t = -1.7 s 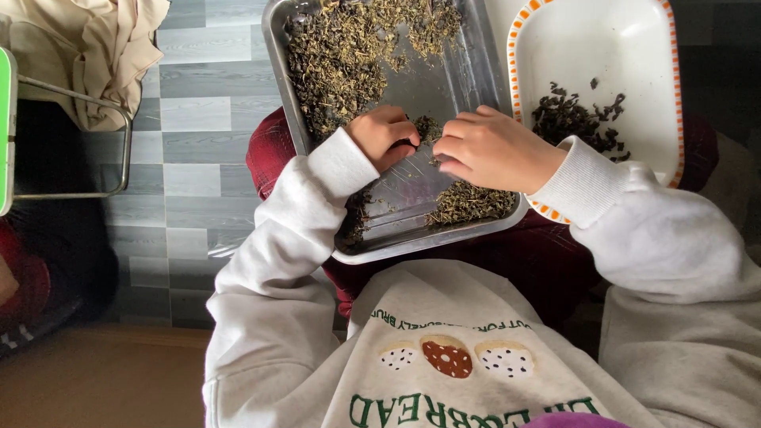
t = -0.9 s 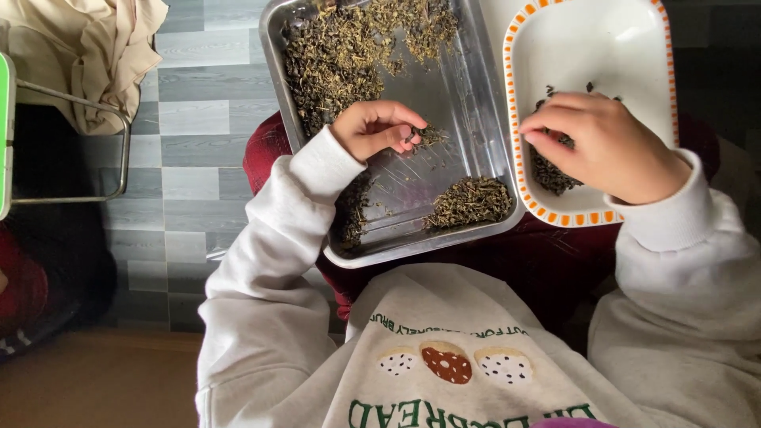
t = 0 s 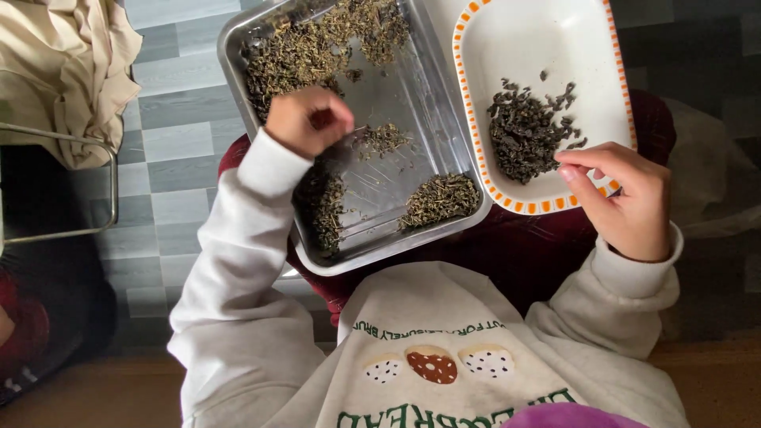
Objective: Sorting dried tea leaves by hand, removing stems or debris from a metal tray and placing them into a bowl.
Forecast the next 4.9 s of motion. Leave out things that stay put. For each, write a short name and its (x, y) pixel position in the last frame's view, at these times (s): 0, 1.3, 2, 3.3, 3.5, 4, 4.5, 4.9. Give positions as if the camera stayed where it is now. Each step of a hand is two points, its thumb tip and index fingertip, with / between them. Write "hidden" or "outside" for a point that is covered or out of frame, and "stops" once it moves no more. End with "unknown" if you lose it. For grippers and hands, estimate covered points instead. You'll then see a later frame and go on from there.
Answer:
left hand: (358, 124)/(356, 123) (376, 129)/(380, 109) (386, 119)/(382, 121) (387, 150)/(381, 142) (384, 144)/(379, 138) (384, 135)/(384, 126) (490, 108)/(509, 88) (356, 115)/(358, 103)
right hand: (566, 162)/(559, 159) (539, 181)/(534, 173) (530, 185)/(524, 178) (508, 201)/(500, 191) (508, 203)/(499, 193) (513, 201)/(504, 193) (509, 232)/(504, 226) (500, 225)/(495, 219)

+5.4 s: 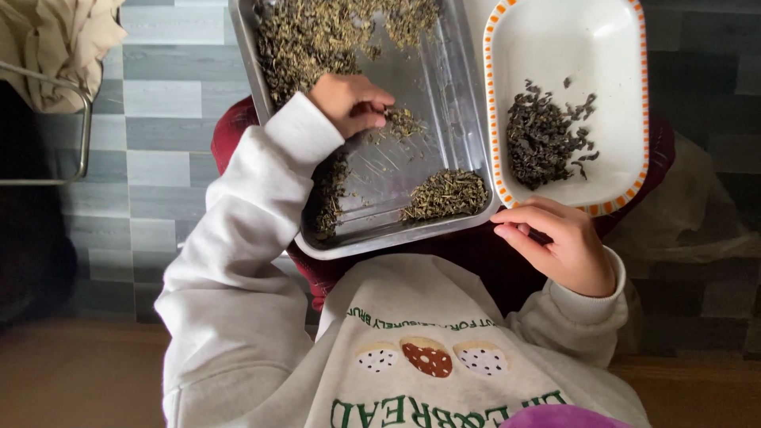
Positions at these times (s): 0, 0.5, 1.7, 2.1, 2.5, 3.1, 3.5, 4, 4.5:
left hand: (384, 120)/(390, 105) (378, 128)/(385, 111) (360, 131)/(355, 126) (371, 113)/(364, 107) (485, 141)/(477, 126) (515, 142)/(513, 142) (450, 116)/(455, 119) (377, 123)/(384, 106) (388, 126)/(390, 115)
right hand: (501, 225)/(494, 221) (496, 228)/(491, 225) (493, 232)/(486, 227) (494, 230)/(487, 224) (494, 230)/(490, 226) (487, 229)/(481, 228) (485, 230)/(492, 238) (478, 226)/(474, 218) (478, 226)/(472, 221)

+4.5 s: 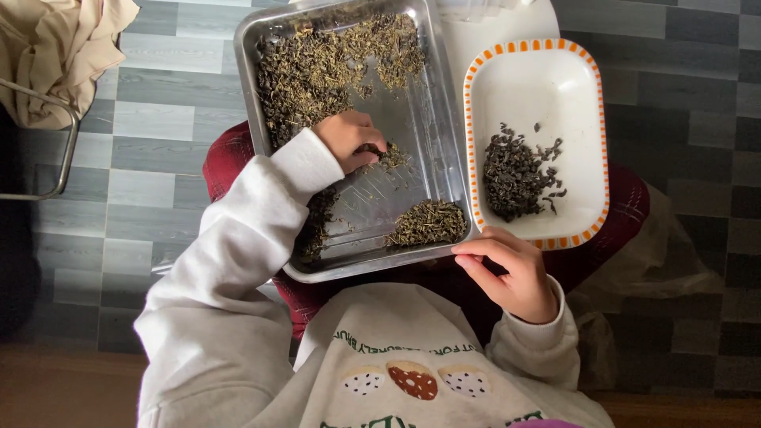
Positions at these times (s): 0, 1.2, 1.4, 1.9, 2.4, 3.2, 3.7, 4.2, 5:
left hand: (376, 159)/(379, 150) (367, 154)/(368, 144) (379, 154)/(381, 149) (394, 154)/(388, 150) (527, 179)/(534, 166) (381, 140)/(385, 137) (372, 125)/(370, 134) (373, 123)/(371, 134) (367, 143)/(365, 141)
right hand: (458, 255)/(453, 251) (461, 255)/(458, 253) (460, 254)/(455, 251) (467, 254)/(463, 251) (475, 268)/(472, 265) (457, 261)/(452, 258) stops

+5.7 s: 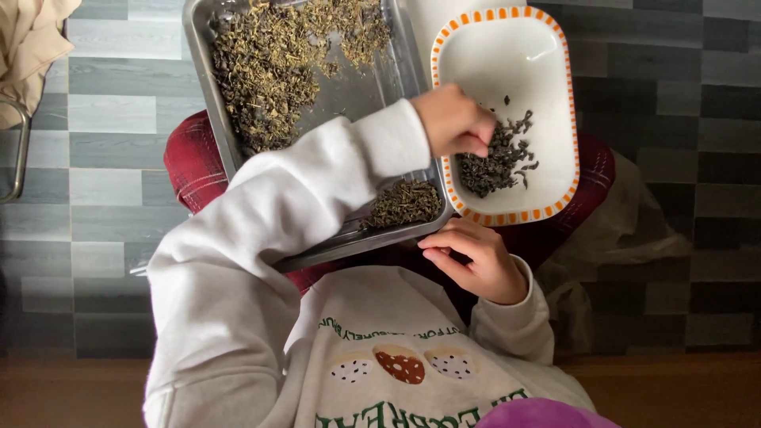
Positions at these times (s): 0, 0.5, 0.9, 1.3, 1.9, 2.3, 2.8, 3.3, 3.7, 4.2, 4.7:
small clump of greenish dried tea leaves: (360, 137) (360, 137) (360, 137) (360, 137) (360, 137) (360, 137) (360, 137) (380, 158) (396, 174) (415, 192) (412, 195)
left hand: (491, 154)/(481, 151) (344, 111)/(344, 119) (347, 105)/(340, 114) (501, 158)/(492, 159) (336, 145)/(336, 139) (336, 145)/(334, 143) (331, 153)/(331, 145) (429, 141)/(419, 140) (428, 125)/(427, 106) (416, 216)/(417, 158) (413, 174)/(415, 131)
right hand: (425, 249)/(423, 243) (415, 251)/(412, 244) (415, 250)/(412, 245) (406, 256)/(399, 254) (400, 255)/(393, 255) (400, 253)/(394, 254) (403, 253)/(393, 253) (398, 256)/(394, 252) (397, 257)/(394, 253) (394, 243)/(388, 241) (394, 246)/(387, 243)

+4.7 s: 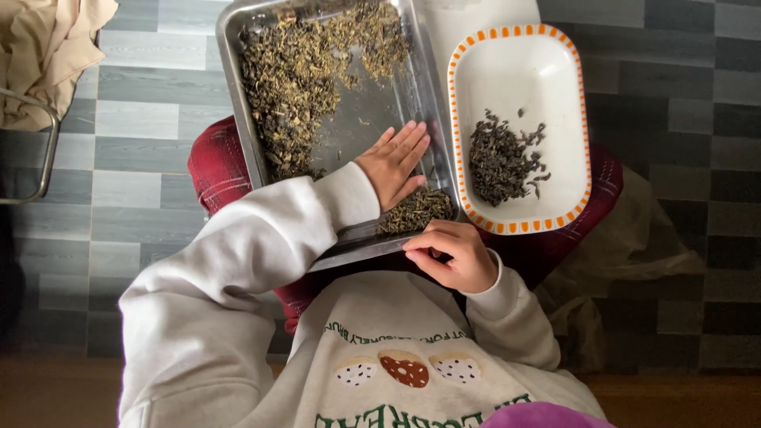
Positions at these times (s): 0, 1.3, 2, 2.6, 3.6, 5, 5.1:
pinch of mixed dried tea leaves: hidden hidden hidden (317, 80) (355, 107) (374, 158) (374, 158)
left hand: (428, 181)/(430, 140) (403, 205)/(429, 167) (326, 123)/(326, 89) (317, 85)/(321, 75) (358, 109)/(363, 101) (366, 147)/(380, 126) (369, 144)/(380, 129)
right hand: (408, 249)/(402, 247) (407, 249)/(402, 248) (410, 252)/(409, 251) (410, 252)/(410, 252) (410, 251)/(410, 251) (405, 234)/(401, 238) (399, 227)/(393, 229)

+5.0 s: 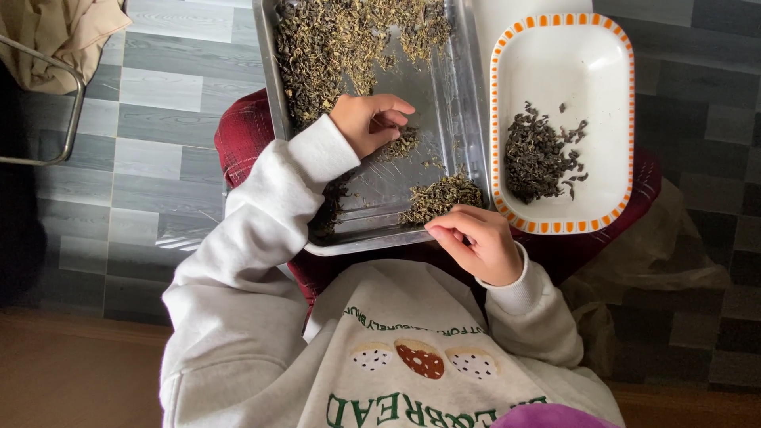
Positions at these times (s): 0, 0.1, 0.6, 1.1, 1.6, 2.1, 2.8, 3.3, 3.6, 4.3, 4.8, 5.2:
left hand: (395, 132)/(411, 112) (399, 130)/(411, 115) (413, 138)/(411, 132) (412, 124)/(422, 114) (411, 131)/(415, 130) (419, 128)/(418, 125) (512, 139)/(527, 142) (378, 136)/(379, 129) (384, 134)/(378, 130) (386, 131)/(404, 126) (414, 154)/(411, 139) (411, 147)/(406, 139)
right hand: (432, 226)/(428, 229) (426, 217)/(420, 220) (416, 201)/(410, 201) (416, 204)/(411, 204) (412, 210)/(408, 212) (413, 212)/(413, 215) (412, 214)/(415, 214) (413, 212)/(409, 212) stops

